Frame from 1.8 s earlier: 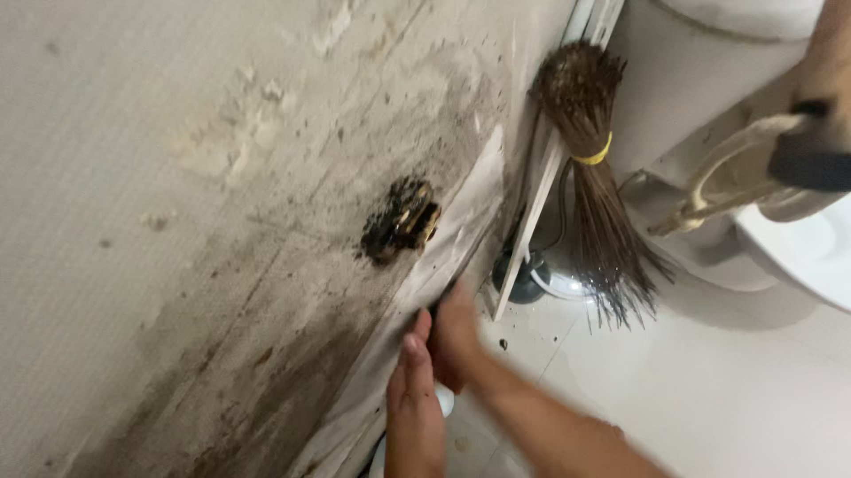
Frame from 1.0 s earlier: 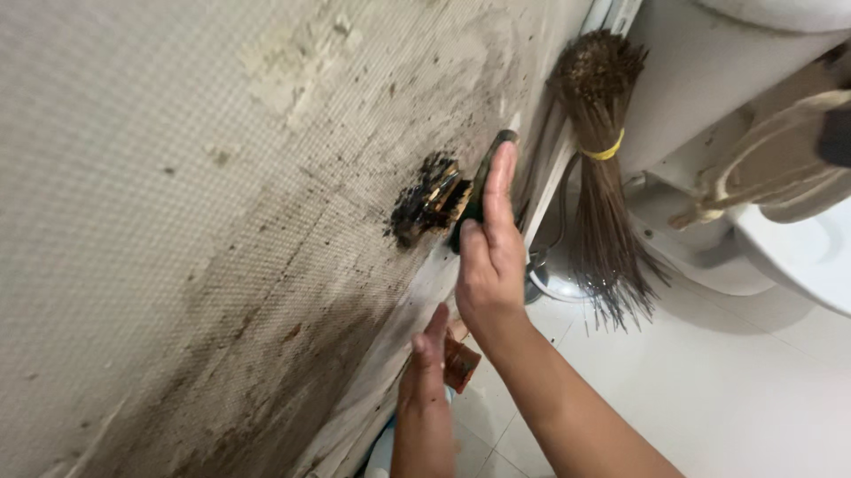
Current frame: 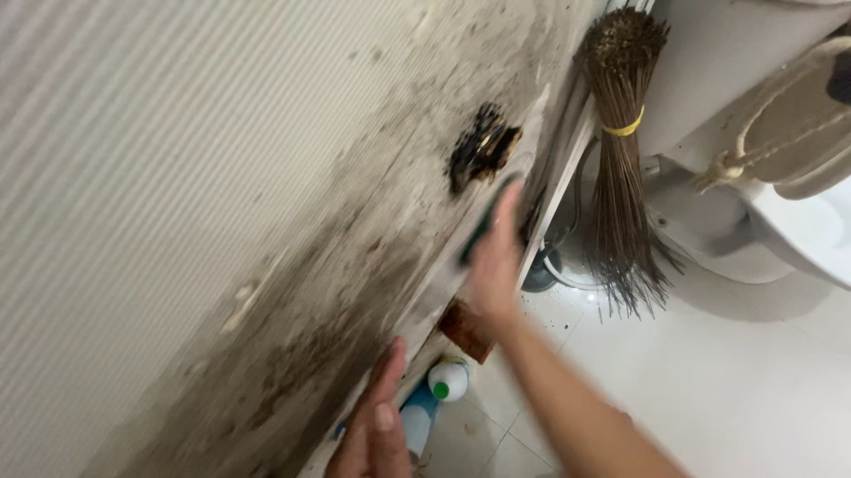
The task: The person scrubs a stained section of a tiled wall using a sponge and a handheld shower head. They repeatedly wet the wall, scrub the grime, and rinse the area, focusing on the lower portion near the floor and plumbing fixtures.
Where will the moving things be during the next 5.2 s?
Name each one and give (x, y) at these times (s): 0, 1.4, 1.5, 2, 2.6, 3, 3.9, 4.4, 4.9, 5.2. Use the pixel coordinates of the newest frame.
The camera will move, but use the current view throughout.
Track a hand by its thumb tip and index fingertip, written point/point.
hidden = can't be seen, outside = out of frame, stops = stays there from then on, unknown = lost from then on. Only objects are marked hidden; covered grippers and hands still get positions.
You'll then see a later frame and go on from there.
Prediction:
green and yellow sponge: (484, 223) (379, 408) (386, 431) outside outside outside (305, 402) outside outside outside
left hand: (380, 402)/(393, 363) (354, 452)/(386, 424) (362, 449)/(378, 423) outside outside outside outside outside outside outside
right hand: (482, 251)/(505, 209) (397, 412)/(383, 374) (402, 430)/(385, 385) outside outside outside outside outside (502, 462)/(454, 437) (464, 460)/(433, 418)

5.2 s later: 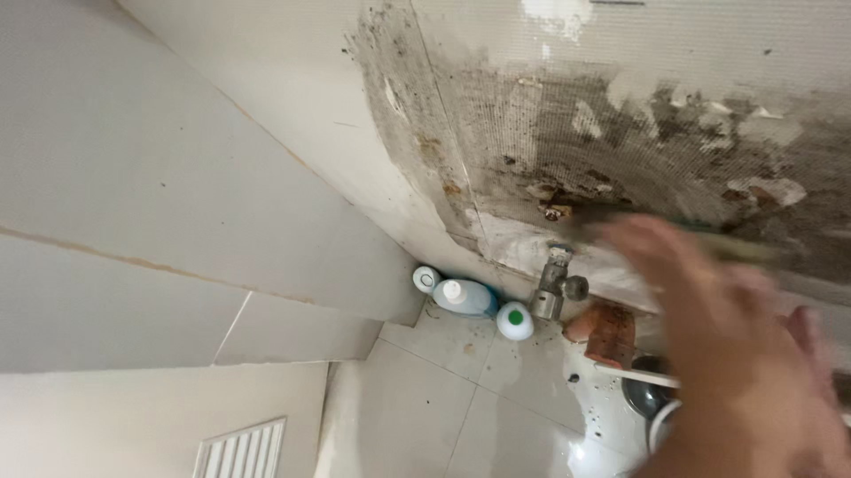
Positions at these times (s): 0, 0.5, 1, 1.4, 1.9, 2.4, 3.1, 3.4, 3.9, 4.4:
green and yellow sponge: (685, 236) (640, 265) (675, 277) (581, 279) (580, 281) (465, 233) (516, 253) (547, 262) (600, 278) (587, 281)
left hand: (684, 243)/(594, 213) (710, 273)/(608, 239) (701, 307)/(640, 261) (582, 299)/(562, 270) (583, 305)/(562, 272) (476, 248)/(483, 239) (525, 260)/(537, 254) (619, 280)/(596, 269) (595, 284)/(596, 284) (600, 290)/(591, 286)
right hand: (767, 349)/(767, 305) (765, 367)/(755, 327) (763, 407)/(776, 366) (733, 409)/(726, 377) (679, 400)/(678, 370) (694, 424)/(685, 384) (636, 446)/(660, 394) (695, 437)/(690, 404) (707, 415)/(699, 379) (715, 418)/(710, 387)

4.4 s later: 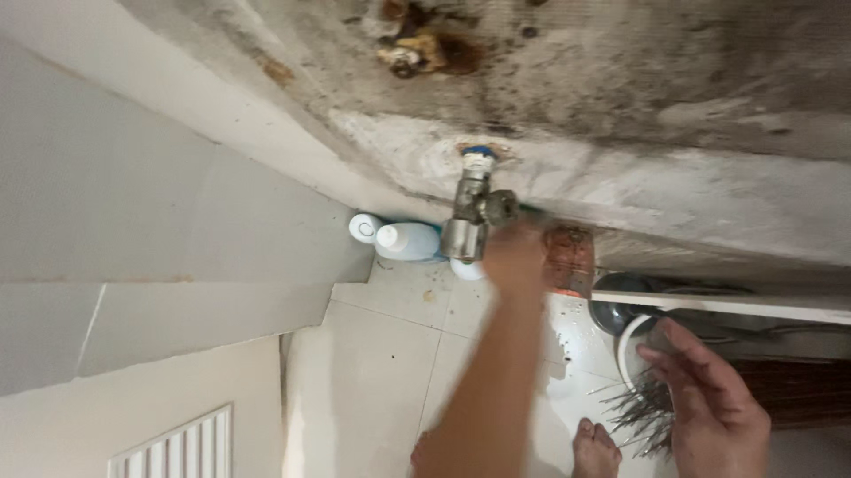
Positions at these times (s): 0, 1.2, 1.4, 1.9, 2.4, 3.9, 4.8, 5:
green and yellow sponge: (532, 216) (618, 290) (586, 256) (534, 285) (545, 275) (637, 304) hidden hidden
left hand: (547, 227)/(537, 223) (625, 335)/(613, 318) (544, 336)/(535, 314) (523, 325)/(523, 309) (527, 326)/(531, 314) (577, 337)/(573, 309) unknown
right hand: (676, 377)/(672, 339) (645, 291)/(634, 271) (609, 293)/(593, 260) (521, 304)/(494, 287) (545, 289)/(516, 281) (651, 317)/(640, 285) unknown

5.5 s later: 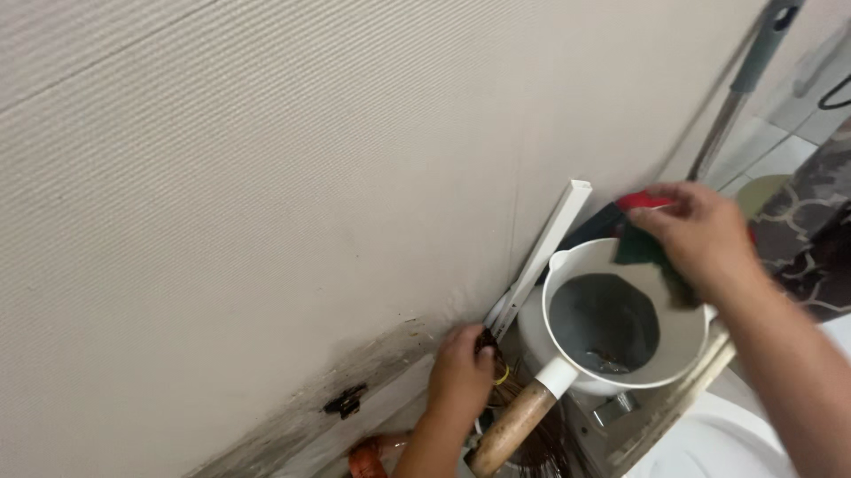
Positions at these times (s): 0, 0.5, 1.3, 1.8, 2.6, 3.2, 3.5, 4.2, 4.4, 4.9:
green and yellow sponge: (652, 259) (634, 238) (615, 224) (654, 241) (667, 355) (662, 360) (696, 373) (539, 236) (538, 257) (529, 257)
white water dipper with wooden handle: (620, 316) (620, 316) (610, 284) (613, 281) (612, 273) (609, 277) (585, 254) stops
long white plastic strip: (525, 285) (540, 259) (540, 241) (533, 254) (520, 275) (520, 275) (520, 275) (505, 264) (506, 269) (512, 276)
stick broom with yellow band: (503, 378) (499, 288) (499, 288) (499, 288) (499, 288) (500, 325) (509, 351) (503, 351) (502, 356) (504, 358)
left hand: (492, 349)/(479, 326) (527, 298)/(516, 273) (535, 278)/(528, 242) (545, 279)/(520, 249) (481, 375)/(470, 370) (526, 362)/(497, 330) (524, 370)/(488, 337) (482, 311)/(472, 310) (469, 301)/(473, 299) (473, 295)/(475, 286)
right hand: (631, 219)/(638, 202) (594, 224)/(609, 236) (577, 197)/(578, 198) (616, 220)/(628, 192) (641, 365)/(655, 349) (627, 370)/(638, 346) (642, 325)/(639, 295) (526, 184)/(539, 177) (524, 208)/(534, 200) (522, 210)/(530, 208)

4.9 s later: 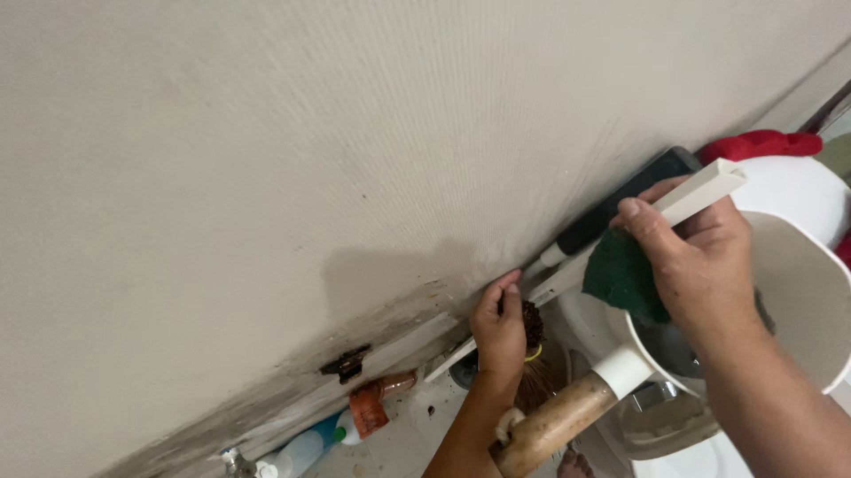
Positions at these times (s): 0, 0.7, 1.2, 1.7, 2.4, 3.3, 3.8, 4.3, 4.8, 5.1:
green and yellow sponge: (621, 276) (618, 277) (620, 276) (616, 277) (589, 344) outside (529, 361) (564, 375) outside (544, 415)
black handheld shower head with white hose: (618, 202) (603, 202) (588, 218) (523, 268) (451, 349) (401, 392) (500, 330) (574, 369) stops
long white plastic strip: (572, 276) (569, 272) (571, 270) (569, 265) (557, 243) stops
left hand: (515, 288)/(518, 274) (531, 280)/(512, 283) (501, 270)/(498, 271) (443, 324)/(458, 310) (425, 363)/(435, 353) (372, 395)/(386, 376) (450, 346)/(452, 324) (484, 349)/(463, 318) (468, 381)/(461, 366) (474, 372)/(462, 351)
right hand: (629, 210)/(639, 206) (615, 211)/(622, 208) (620, 208)/(622, 209) (611, 216)/(629, 203) (570, 278)/(578, 251) (378, 444)/(366, 392) (481, 320)/(495, 280) (571, 338)/(571, 313) outside/(639, 467) (541, 382)/(536, 383)

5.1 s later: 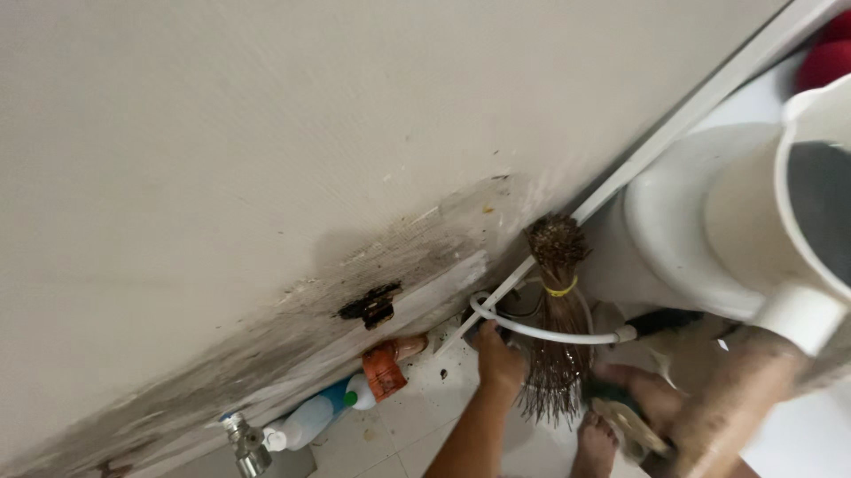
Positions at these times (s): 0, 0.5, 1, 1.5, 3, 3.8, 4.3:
green and yellow sponge: (612, 398) (578, 376) (506, 366) (489, 338) (516, 384) outside hidden
black handheld shower head with white hose: (665, 321) (611, 316) (464, 315) (462, 298) (519, 341) outside outside
left hand: (514, 348)/(495, 323) (505, 364)/(486, 337) (456, 359)/(438, 331) (446, 347)/(436, 309) (484, 295)/(484, 290) outside outside
right hand: (606, 358)/(597, 360) (579, 355)/(570, 354) (499, 344)/(503, 323) (492, 298)/(490, 290) (505, 352)/(515, 329) outside outside

